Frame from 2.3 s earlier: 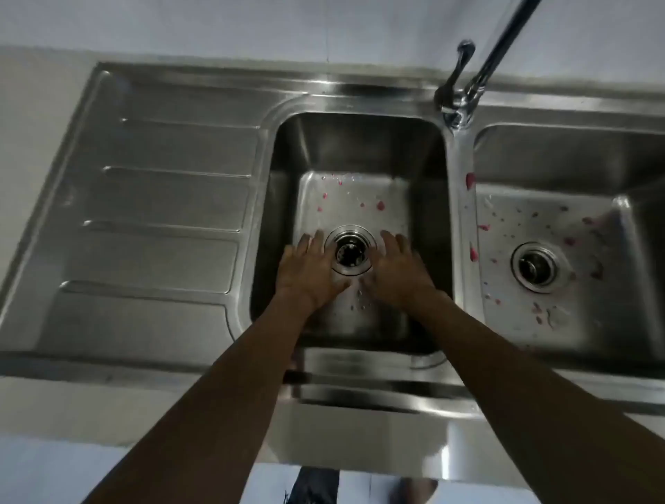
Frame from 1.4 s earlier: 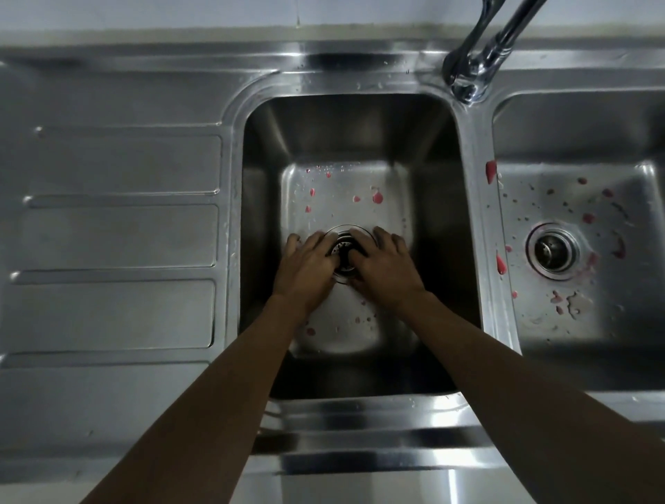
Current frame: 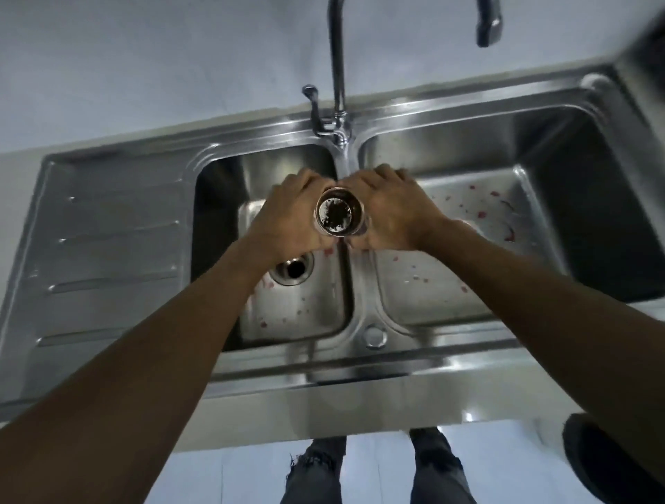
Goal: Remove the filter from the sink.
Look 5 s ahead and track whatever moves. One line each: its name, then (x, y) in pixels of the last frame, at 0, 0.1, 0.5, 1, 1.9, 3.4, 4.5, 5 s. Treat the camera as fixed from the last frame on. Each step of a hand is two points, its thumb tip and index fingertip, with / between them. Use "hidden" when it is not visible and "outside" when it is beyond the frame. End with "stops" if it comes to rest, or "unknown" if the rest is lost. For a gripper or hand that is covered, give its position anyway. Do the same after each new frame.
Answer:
metal sink strainer cup: (339, 212) (395, 214) (526, 264) (511, 264) stops
metal sink strainer cup: (455, 241) (455, 241) (455, 241) (455, 241) (456, 240) (458, 262) stops
left hand: (334, 247)/(330, 189) (387, 248)/(382, 190) (529, 285)/(522, 236) (517, 280)/(506, 235) (473, 256)/(458, 236) (462, 274)/(455, 246) (457, 280)/(449, 247) (462, 281)/(454, 247)
right hand: (346, 246)/(347, 186) (401, 246)/(401, 189) (530, 289)/(524, 239) (515, 284)/(513, 244) (464, 251)/(470, 246) (462, 281)/(458, 237) (454, 283)/(452, 239) (457, 283)/(455, 236)

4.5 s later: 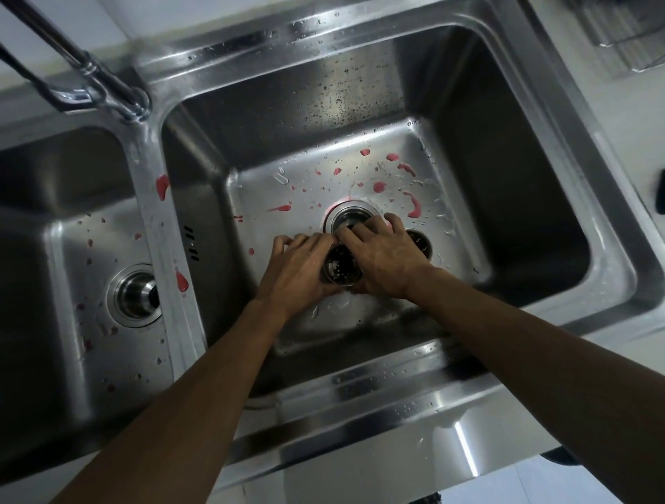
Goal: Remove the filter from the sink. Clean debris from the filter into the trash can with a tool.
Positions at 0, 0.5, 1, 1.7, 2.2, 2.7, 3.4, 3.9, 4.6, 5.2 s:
metal sink strainer cup: (342, 265) (342, 263) (356, 269) (356, 269) (356, 269) (356, 269) (352, 270) (406, 244) outside (593, 426)
thin red stick: hidden hidden hidden outside outside (583, 117) (393, 263) (557, 262) outside (619, 460)
left hand: (350, 284)/(336, 242) (353, 287)/(340, 242) (523, 169)/(478, 114) (656, 138)/(602, 87) (620, 163)/(574, 109) (401, 230)/(372, 186) (352, 292)/(352, 240) (408, 280)/(406, 214) outside (575, 435)/(602, 416)
right hand: (347, 288)/(339, 230) (349, 288)/(340, 226) (538, 138)/(554, 81) outside outside (621, 140)/(610, 120) (421, 271)/(418, 260) (603, 278)/(594, 259) outside (622, 470)/(620, 463)

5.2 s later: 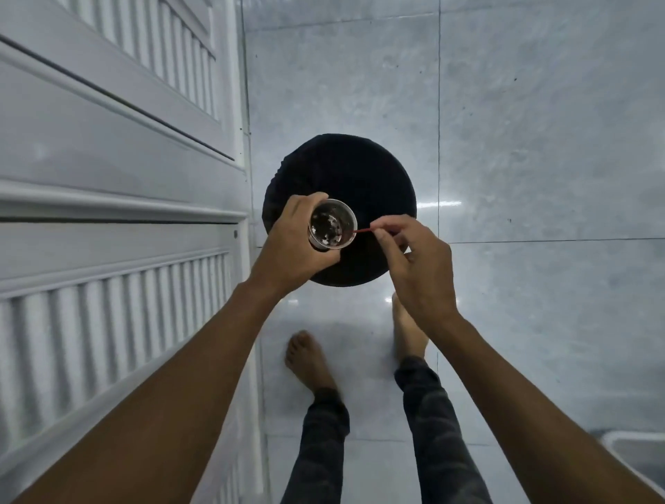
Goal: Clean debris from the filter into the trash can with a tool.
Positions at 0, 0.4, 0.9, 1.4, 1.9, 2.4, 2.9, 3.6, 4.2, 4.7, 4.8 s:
metal sink strainer cup: (331, 224) (329, 230) (331, 226) (327, 232) (329, 233) (322, 237) (322, 236) (330, 239) (324, 238) (330, 235) (328, 232)
thin red stick: (364, 231) (353, 232) (343, 231) (355, 233) (351, 242) (349, 235) (347, 245) (357, 243) (357, 238) (346, 226) (343, 234)
left hand: (339, 253)/(327, 201) (338, 254)/(317, 200) (345, 248)/(315, 193) (339, 256)/(310, 205) (340, 256)/(320, 214) (335, 256)/(314, 218) (336, 254)/(315, 216) (342, 257)/(322, 220) (334, 254)/(314, 219) (335, 258)/(321, 214) (334, 256)/(320, 211)
right hand: (380, 232)/(375, 225) (374, 233)/(371, 227) (359, 234)/(356, 224) (375, 237)/(372, 228) (364, 245)/(362, 237) (370, 240)/(369, 232) (360, 247)/(357, 238) (371, 245)/(370, 238) (372, 240)/(369, 233) (366, 229)/(362, 223) (361, 236)/(355, 230)

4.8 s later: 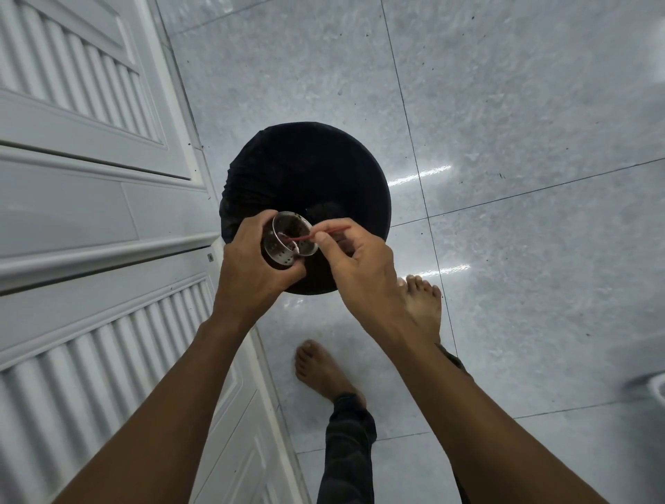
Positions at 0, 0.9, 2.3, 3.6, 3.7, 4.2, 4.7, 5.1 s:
metal sink strainer cup: (288, 238) (286, 252) (260, 197) outside outside outside outside outside
thin red stick: (302, 238) (324, 241) (349, 154) hidden hidden hidden hidden hidden
left hand: (305, 262)/(277, 215) (301, 272)/(265, 224) (292, 227)/(224, 172) unknown
right hand: (323, 235)/(317, 229) (348, 240)/(346, 232) (398, 155)/(392, 145) unknown

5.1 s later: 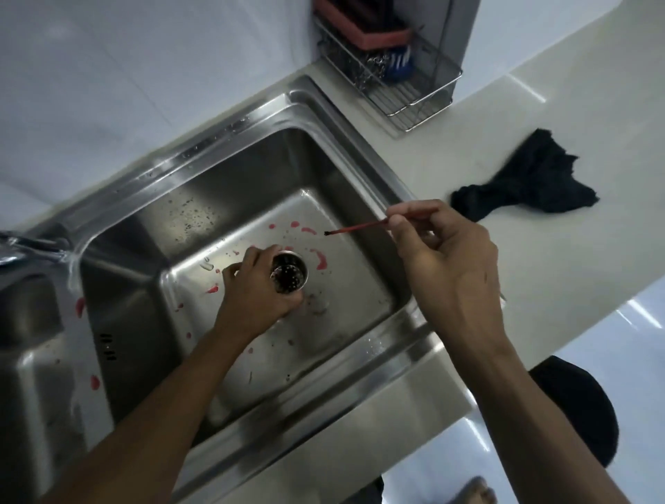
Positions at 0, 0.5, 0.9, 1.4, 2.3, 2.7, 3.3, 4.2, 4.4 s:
metal sink strainer cup: (288, 272) (612, 223) outside (596, 441) (578, 427) (578, 428) (580, 429) (577, 428) (576, 425)
thin red stick: (361, 227) outside outside (631, 472) (604, 460) (602, 459) (607, 460) (596, 447) (598, 450)
left hand: (306, 292)/(282, 248) (626, 265)/(613, 154) outside (587, 463)/(611, 424) (568, 445)/(592, 410) (569, 447)/(595, 413) (572, 450)/(593, 411) (573, 449)/(591, 409) (573, 445)/(590, 404)
right hand: (394, 217)/(387, 212) outside outside (644, 488)/(640, 479) (616, 475)/(613, 466) (615, 475)/(612, 467) (617, 478)/(617, 469) (608, 465)/(605, 458) (606, 470)/(607, 462)

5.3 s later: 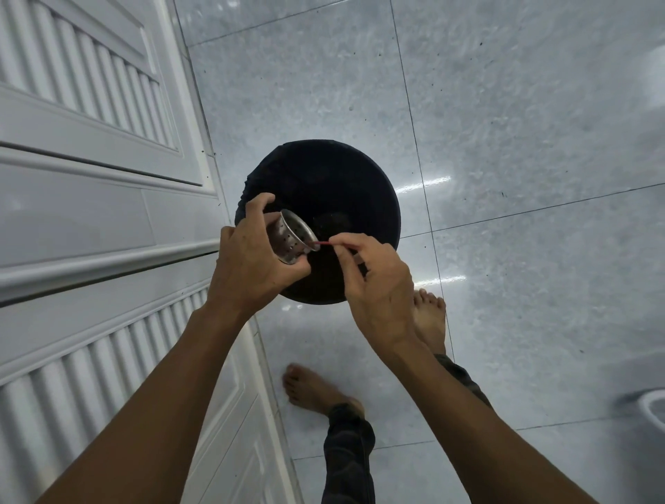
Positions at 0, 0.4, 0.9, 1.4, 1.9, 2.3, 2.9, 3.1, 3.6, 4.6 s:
metal sink strainer cup: (292, 236) (288, 233) (282, 236) (285, 245) (283, 253) (289, 252) (290, 250) (287, 248) (285, 250) (285, 259)
thin red stick: (323, 243) (322, 233) (316, 229) (307, 242) (325, 234) (323, 239) (333, 238) (323, 249) (329, 241) (324, 245)
left hand: (311, 258)/(272, 198) (306, 259)/(272, 195) (299, 258)/(264, 197) (303, 265)/(267, 209) (305, 274)/(268, 222) (310, 276)/(275, 220) (309, 274)/(277, 217) (308, 271)/(274, 216) (306, 270)/(271, 218) (306, 277)/(269, 228)
right hand: (342, 248)/(339, 235) (345, 239)/(342, 227) (341, 231)/(338, 221) (321, 242)/(317, 232) (346, 232)/(345, 222) (348, 238)/(345, 227) (358, 242)/(355, 232) (343, 250)/(340, 239) (354, 242)/(352, 234) (348, 245)/(344, 235)

